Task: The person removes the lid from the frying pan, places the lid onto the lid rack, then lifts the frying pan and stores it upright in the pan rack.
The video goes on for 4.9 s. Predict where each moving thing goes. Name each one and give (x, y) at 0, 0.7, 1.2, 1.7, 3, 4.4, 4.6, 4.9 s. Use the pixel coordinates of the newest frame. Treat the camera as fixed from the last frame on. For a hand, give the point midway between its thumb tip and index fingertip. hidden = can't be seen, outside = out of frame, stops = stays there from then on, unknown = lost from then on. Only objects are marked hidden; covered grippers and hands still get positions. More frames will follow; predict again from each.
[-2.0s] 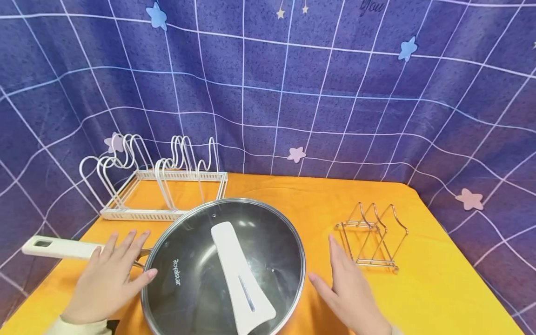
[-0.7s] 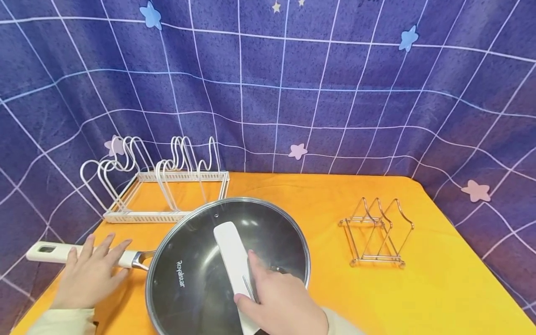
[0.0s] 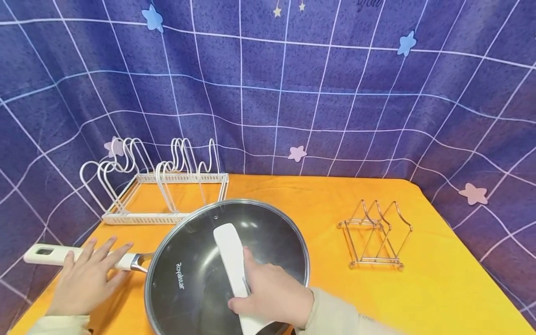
glass pan lid with white handle: (227, 271) (227, 270) (226, 271) (226, 269) (225, 271) (226, 269) (229, 265) (235, 258)
right hand: (233, 273) (254, 263) (256, 261) (254, 260) (251, 262) (255, 261) (257, 258) (265, 253)

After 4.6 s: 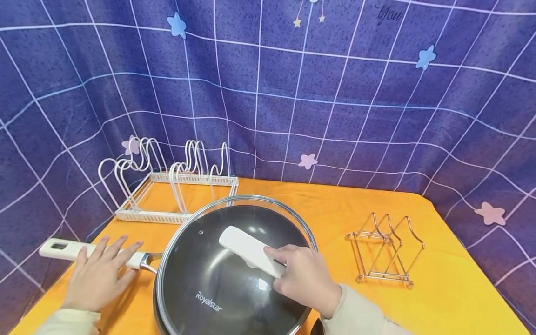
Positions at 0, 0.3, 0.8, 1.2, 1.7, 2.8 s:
glass pan lid with white handle: (238, 269) (244, 262) (266, 250) (273, 246) (295, 239) hidden
left hand: (133, 258) (133, 257) (138, 252) (150, 254) (164, 249) unknown
right hand: (266, 264) (274, 259) (292, 252) (297, 250) (315, 249) unknown

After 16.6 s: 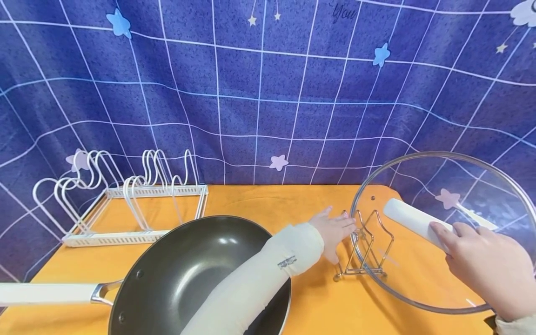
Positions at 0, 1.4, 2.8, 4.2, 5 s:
glass pan lid with white handle: (444, 232) (445, 229) (442, 227) (437, 223) (433, 222)
right hand: (440, 240) (439, 233) (437, 230) (427, 223) (424, 220)

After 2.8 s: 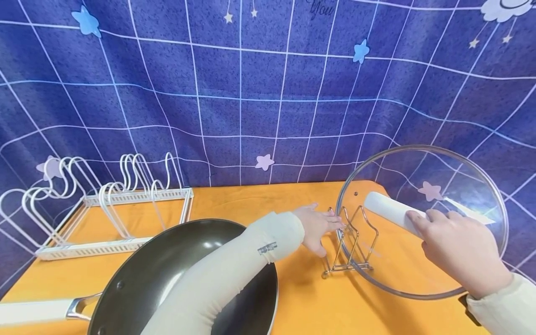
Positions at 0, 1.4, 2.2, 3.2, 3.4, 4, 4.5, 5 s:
right hand: (417, 225) (407, 218) (404, 215) (404, 214) (403, 214) (403, 216) (398, 217) (376, 234)

